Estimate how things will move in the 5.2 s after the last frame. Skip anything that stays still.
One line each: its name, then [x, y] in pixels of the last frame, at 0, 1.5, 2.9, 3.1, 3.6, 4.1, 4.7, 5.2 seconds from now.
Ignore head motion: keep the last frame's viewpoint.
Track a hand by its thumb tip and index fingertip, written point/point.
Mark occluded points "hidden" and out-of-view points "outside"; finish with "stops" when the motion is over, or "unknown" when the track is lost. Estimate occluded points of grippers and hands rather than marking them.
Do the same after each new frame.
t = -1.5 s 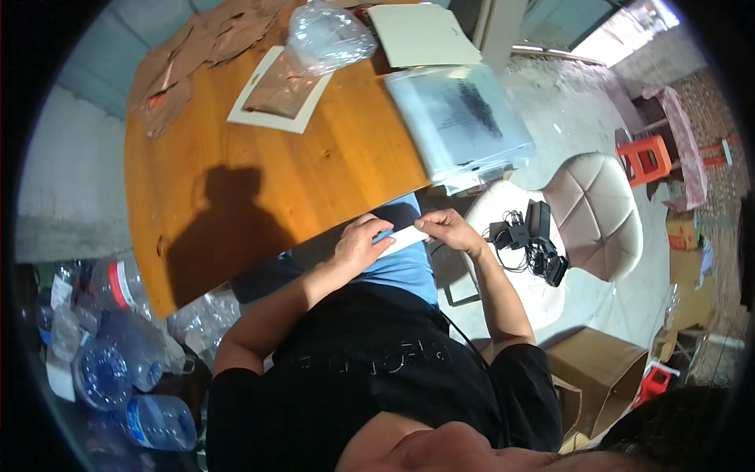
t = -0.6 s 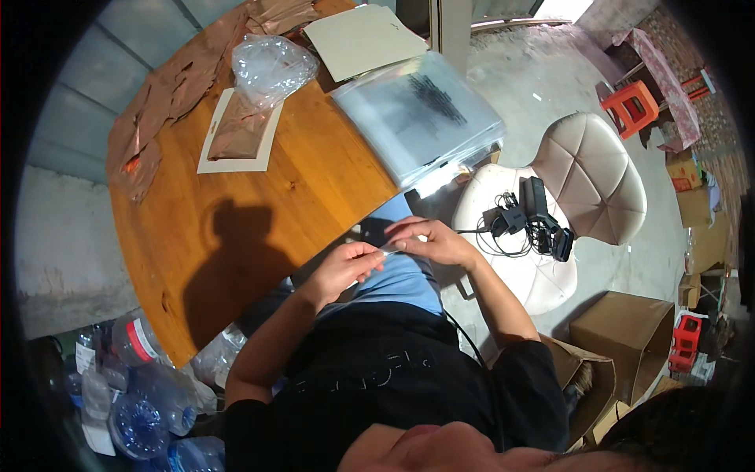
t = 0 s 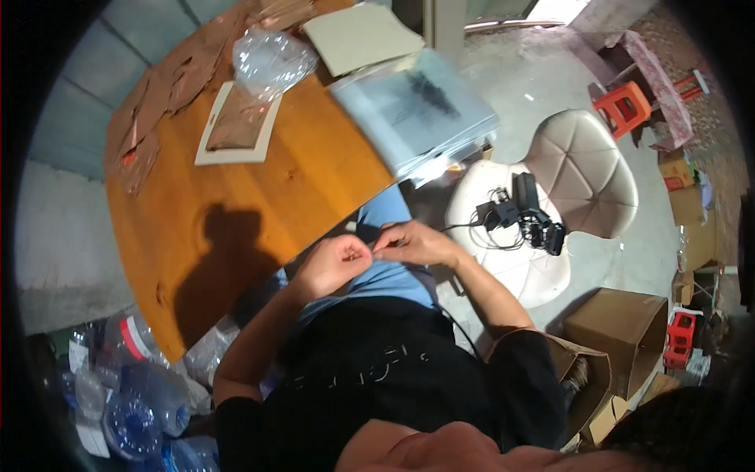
white string: hidden [359, 259] [365, 261] [359, 253] [324, 202] [295, 229] [242, 263] [182, 161]
left hand: [368, 263]/[366, 260] [356, 261]/[354, 261] [363, 279]/[362, 272] [371, 282]/[363, 261] [326, 253]/[337, 246] [284, 264]/[307, 249] [233, 249]/[239, 271] [226, 195]/[262, 167]
right hand: [381, 257]/[376, 252] [367, 266]/[365, 261] [371, 260]/[372, 257] [370, 256]/[371, 250] [346, 173]/[333, 178] [311, 190]/[304, 214] [285, 221]/[284, 209] [285, 246]/[284, 237]

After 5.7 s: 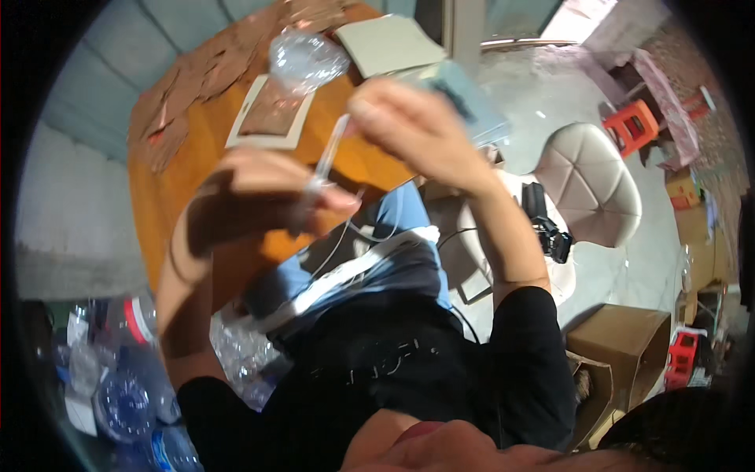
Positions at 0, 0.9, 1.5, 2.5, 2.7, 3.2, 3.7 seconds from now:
white string: [316, 185] [322, 239] [269, 228] [243, 195] [241, 190] [234, 195] [227, 192]
left hand: [287, 211]/[308, 190] [312, 250]/[330, 235] [286, 236]/[290, 219] [235, 202]/[234, 200] [236, 205]/[233, 206] [234, 202]/[223, 182] [322, 282]/[321, 271]
right hand: [343, 138]/[332, 153] [334, 253]/[325, 260] [314, 250]/[313, 252] [260, 191]/[253, 184] [252, 178]/[250, 174] [294, 215]/[283, 206] [375, 280]/[372, 273]

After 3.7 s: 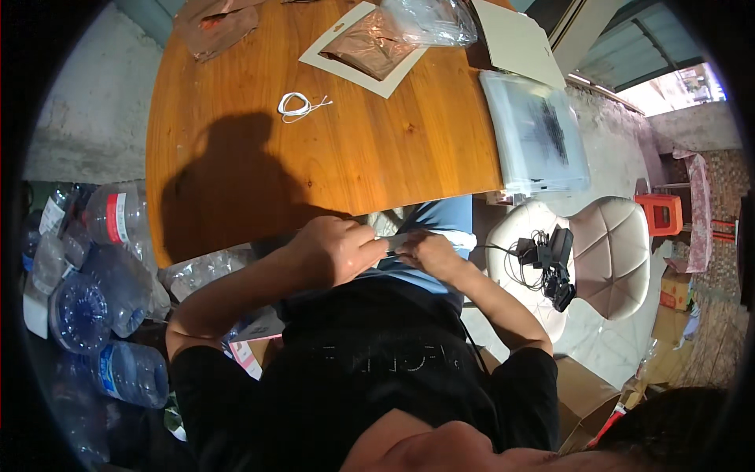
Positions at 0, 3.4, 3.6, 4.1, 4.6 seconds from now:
white string: hidden [356, 208] [304, 166] [391, 272] [297, 154]
left hand: [370, 255]/[374, 244] [352, 218]/[342, 201] [317, 185]/[325, 177] [374, 284]/[392, 280] [289, 171]/[289, 167]
right hand: [403, 261]/[403, 253] [382, 276]/[372, 266] [368, 281]/[368, 269] [414, 242]/[411, 236] [419, 245]/[422, 241]

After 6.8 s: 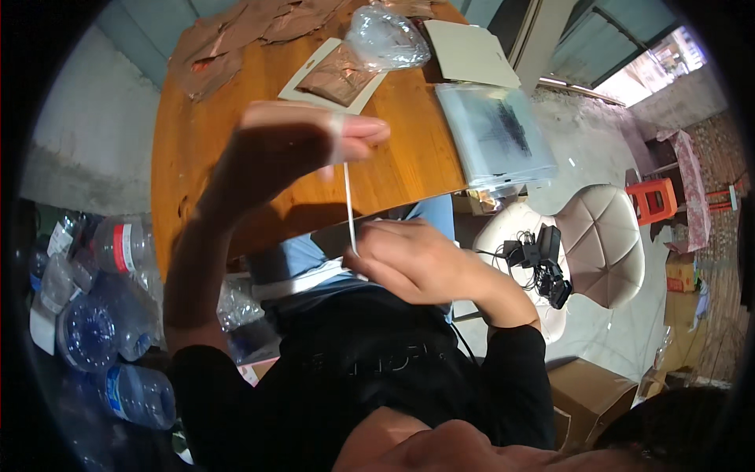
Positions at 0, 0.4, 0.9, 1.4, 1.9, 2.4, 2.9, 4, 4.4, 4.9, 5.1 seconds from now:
white string: [339, 142] [361, 217] [311, 131] [320, 210] [326, 243] [326, 184] [330, 153] [322, 147] stops
white string: hidden hidden hidden hidden hidden hidden hidden hidden [408, 262] [389, 154] [393, 208]
left hand: [341, 159]/[366, 140] [379, 221]/[398, 204] [346, 158]/[366, 136] [349, 242]/[362, 229] [339, 257]/[344, 250] [346, 188]/[346, 176] [330, 166]/[330, 165] [347, 157]/[346, 130] [393, 276]/[395, 252] [415, 122]/[440, 103] [374, 225]/[386, 222]
right hand: [363, 267]/[360, 262] [429, 184]/[423, 194] [360, 249]/[358, 249] [376, 174]/[373, 171] [363, 252]/[360, 245] [349, 209]/[348, 205] [378, 166]/[380, 163] [410, 263]/[412, 255] [423, 267]/[423, 264] [418, 191]/[378, 226] [440, 196]/[434, 201]

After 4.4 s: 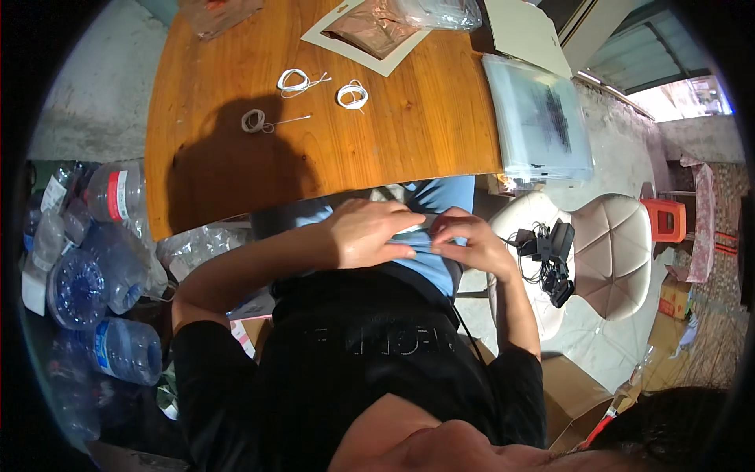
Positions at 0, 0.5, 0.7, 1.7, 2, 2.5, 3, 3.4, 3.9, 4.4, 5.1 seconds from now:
white string: [425, 240] [437, 121] [429, 183] [415, 77] [410, 123] [401, 86] [370, 181] [383, 179] [409, 149] [409, 100] [403, 91]
left hand: [408, 254]/[413, 227] [481, 95]/[511, 81] [408, 206]/[419, 201] [413, 121]/[439, 120] [425, 158]/[440, 138] [389, 117]/[413, 104] [378, 223]/[407, 204] [390, 218]/[406, 196] [403, 142]/[396, 143] [396, 102]/[387, 99] [395, 94]/[392, 87]
right hand: [439, 247]/[439, 243] [462, 173]/[409, 203] [486, 183]/[476, 187] [475, 120]/[453, 121] [467, 117]/[444, 121] [396, 197]/[387, 192] [409, 166]/[398, 157] [386, 211]/[384, 206] [432, 131]/[439, 130] [401, 249]/[405, 241] [389, 244]/[392, 237]

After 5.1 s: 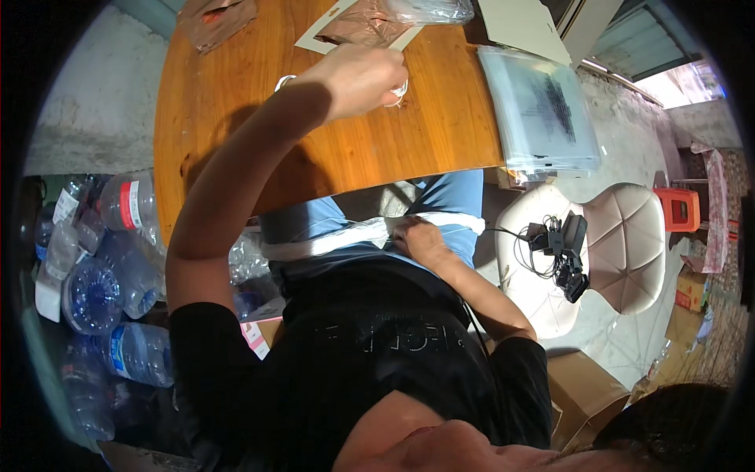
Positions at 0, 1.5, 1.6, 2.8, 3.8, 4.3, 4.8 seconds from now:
white string: hidden [478, 71] [474, 50] [437, 83] [371, 201] [381, 230] [336, 143]
left hand: [390, 92]/[386, 85] [494, 116]/[500, 119] [514, 53]/[518, 62] [421, 110]/[431, 118] [386, 240]/[392, 221] [378, 244]/[391, 235] [330, 148]/[338, 143]
right hand: [398, 242]/[401, 235] [443, 173]/[435, 172] [417, 185]/[412, 182] [448, 146]/[443, 142] [383, 240]/[387, 231] [402, 210]/[404, 208] [350, 208]/[350, 205]

